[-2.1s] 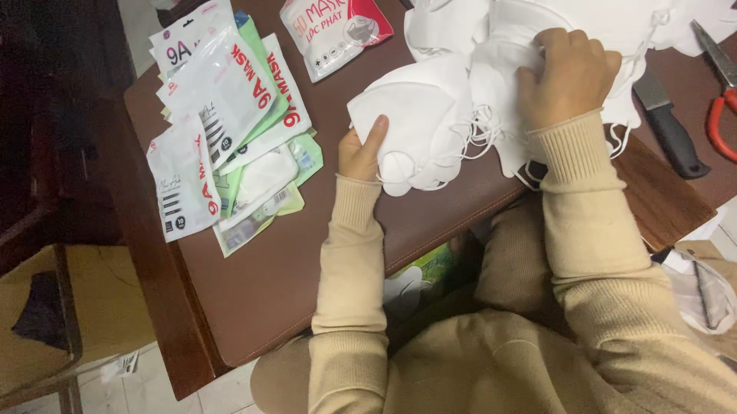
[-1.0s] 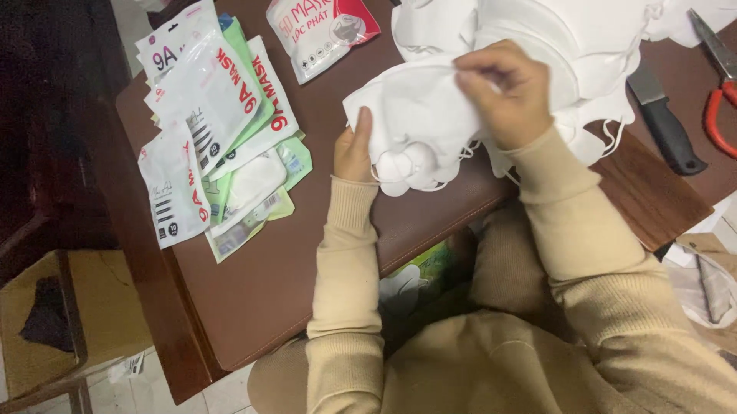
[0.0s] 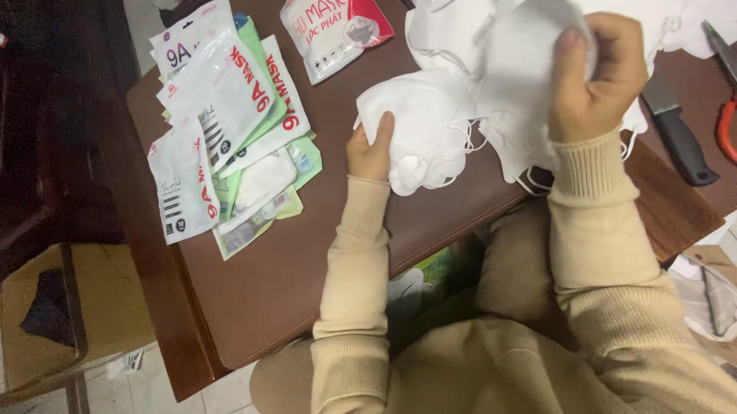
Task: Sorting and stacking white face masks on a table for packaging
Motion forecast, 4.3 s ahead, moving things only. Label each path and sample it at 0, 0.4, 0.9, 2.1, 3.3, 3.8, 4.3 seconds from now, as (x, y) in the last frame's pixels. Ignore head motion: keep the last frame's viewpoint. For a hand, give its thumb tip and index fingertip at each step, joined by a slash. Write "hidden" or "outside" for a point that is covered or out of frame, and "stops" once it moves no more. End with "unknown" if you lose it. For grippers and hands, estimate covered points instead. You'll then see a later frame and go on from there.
stack of white face masks: (417, 129) (415, 136) (420, 137) (420, 143) (415, 134) (413, 133) (419, 144)
white face mask: (532, 67) (419, 125) (421, 128) hidden hidden hidden hidden
white face mask: hidden (539, 81) (520, 66) (430, 126) (416, 123) (413, 124) hidden
white face mask: hidden hidden hidden (543, 69) (516, 73) (532, 82) (430, 127)
left hand: (387, 116)/(386, 109) (389, 120)/(392, 114) (399, 127)/(401, 114) (393, 123)/(401, 116) (389, 125)/(351, 92) (389, 126)/(388, 110) (410, 134)/(406, 121)
right hand: (562, 36)/(563, 37) (426, 108)/(434, 98) (527, 73)/(539, 48) (452, 91)/(463, 78) (505, 63)/(509, 50) (564, 39)/(571, 37) (443, 99)/(450, 86)

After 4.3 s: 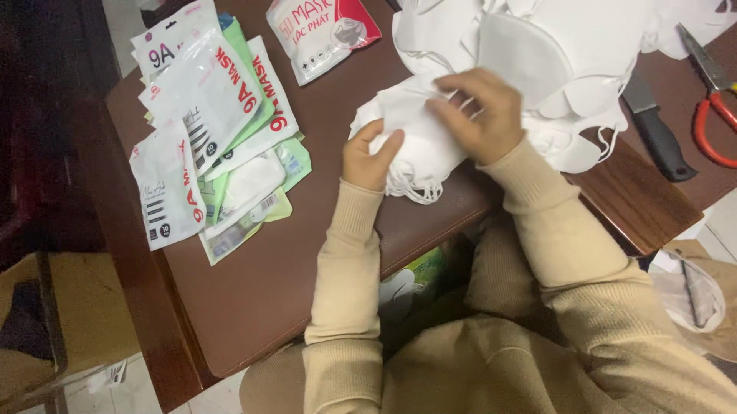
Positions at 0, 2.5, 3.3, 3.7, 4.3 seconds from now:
white face mask: (421, 124) (407, 123) stops
bunch of white face masks: hidden (576, 75) (561, 62) (553, 56) (551, 36)
left hand: (401, 132)/(397, 119) (381, 127)/(379, 113) stops
right hand: (434, 96)/(440, 83) (612, 9)/outside unknown

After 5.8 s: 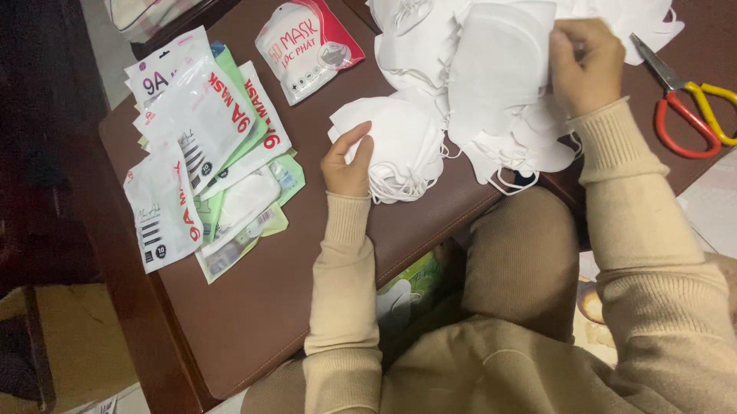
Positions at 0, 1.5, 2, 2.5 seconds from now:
bunch of white face masks: (502, 67) (496, 85) stops
left hand: (368, 138)/(366, 125) (370, 138)/(367, 126) (371, 142)/(365, 129) (377, 147)/(375, 138)
right hand: (556, 37)/(547, 30) (520, 72)/(517, 67) unknown

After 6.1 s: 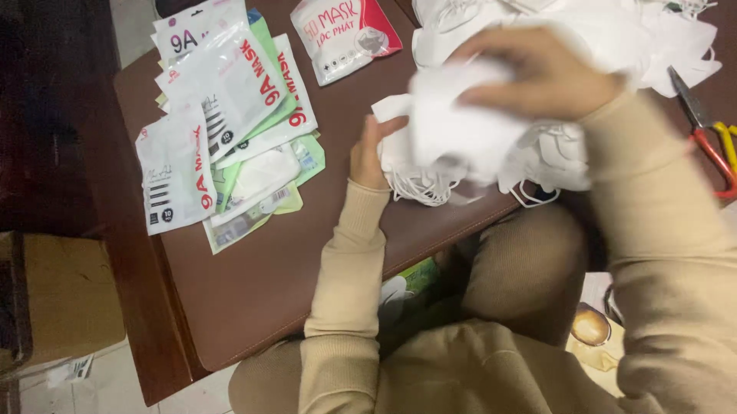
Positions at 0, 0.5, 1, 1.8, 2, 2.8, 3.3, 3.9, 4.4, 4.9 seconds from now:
stack of white face masks: (412, 149) (426, 148) (427, 146) (425, 152) (423, 151) (420, 149) (420, 148) (420, 148) (421, 146) (410, 145)
white face mask: (463, 117) (425, 137) (424, 136) (422, 140) (420, 140) (419, 137) (417, 136) hidden hidden hidden
white face mask: hidden hidden hidden (509, 67) (505, 66) (493, 76) (512, 60) (420, 134) (420, 133) (392, 118)
white face mask: hidden hidden hidden hidden hidden hidden hidden (498, 73) (490, 76) (466, 103)
left hand: (380, 117)/(400, 115) (408, 129)/(405, 136) (404, 130)/(401, 130) (401, 136)/(400, 128) (401, 135)/(399, 127) (397, 133)/(396, 127) (396, 133)/(394, 129) (397, 134)/(395, 125) (398, 131)/(394, 123) (388, 128)/(382, 116)

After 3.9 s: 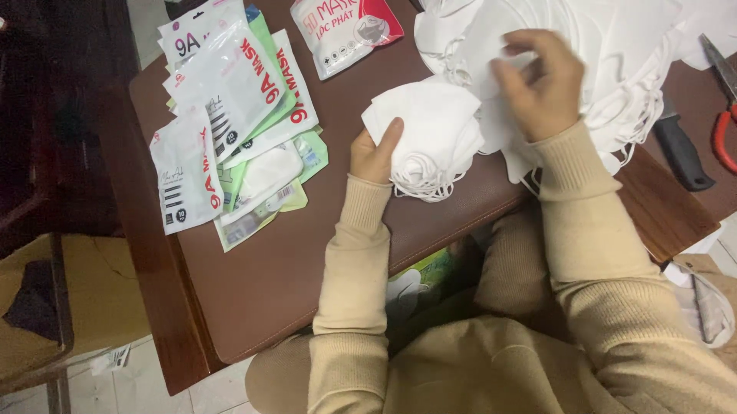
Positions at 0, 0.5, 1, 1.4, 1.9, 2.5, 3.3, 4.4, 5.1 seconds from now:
stack of white face masks: (424, 136) (424, 134) (412, 134) (414, 138) (422, 135) (420, 136) (418, 144) (407, 138) (424, 136)
white face mask: (424, 122) (423, 120) (393, 107) hidden hidden hidden hidden hidden hidden
white face mask: (501, 52) (495, 56) (467, 87) (442, 112) (423, 112) (419, 115) hidden hidden hidden
white face mask: hidden hidden hidden (507, 45) (507, 45) (510, 43) (426, 121) (390, 110) hidden
white face mask: hidden hidden hidden hidden hidden hidden (524, 49) (460, 108) (428, 118)
left hand: (398, 123)/(398, 114) (400, 120)/(397, 111) (388, 117)/(382, 105) (382, 116)/(381, 109) (396, 123)/(344, 89) (386, 124)/(337, 92) (389, 119)/(393, 111) (377, 123)/(354, 96) (393, 123)/(380, 99)
right hand: (493, 65)/(500, 45) (518, 65)/(522, 59) (505, 62)/(509, 54) (482, 87)/(480, 83) (510, 56)/(533, 29) (561, 21)/(563, 27) (450, 121)/(455, 101) (492, 90)/(496, 85) (528, 60)/(556, 21)

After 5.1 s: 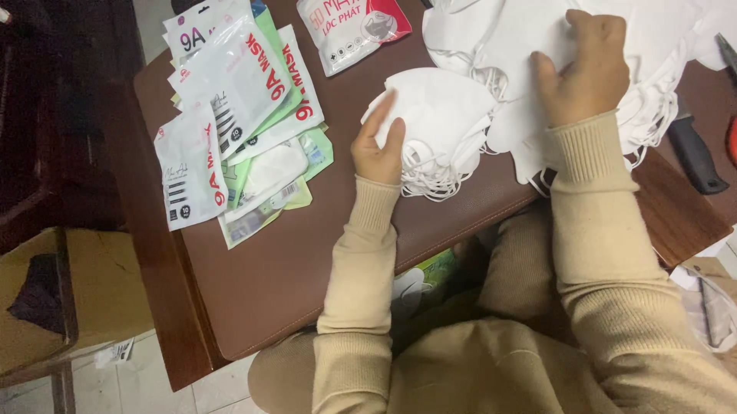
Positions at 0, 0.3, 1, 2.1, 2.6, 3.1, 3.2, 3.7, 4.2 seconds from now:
white face mask: (435, 115) (435, 115) (427, 110) (405, 109) hidden hidden hidden hidden hidden
white face mask: (524, 52) (524, 51) (538, 28) (468, 118) (440, 123) (441, 123) (440, 122) (417, 118) hidden
white face mask: hidden hidden hidden hidden (522, 60) (522, 60) (523, 65) (486, 104) (431, 121)
left hand: (400, 120)/(387, 95) (399, 121)/(401, 107) (393, 119)/(394, 104) (393, 121)/(367, 89) (402, 117)/(405, 113) (404, 119)/(405, 112) (404, 118)/(401, 105) (393, 117)/(401, 103) (399, 121)/(397, 113)
right hand: (539, 57)/(569, 16) (540, 64)/(575, 15) (594, 14)/(607, 20) (494, 84)/(491, 82) (522, 51)/(536, 29) (530, 67)/(561, 27) (532, 70)/(557, 40) (509, 87)/(523, 70) (465, 91)/(467, 66)

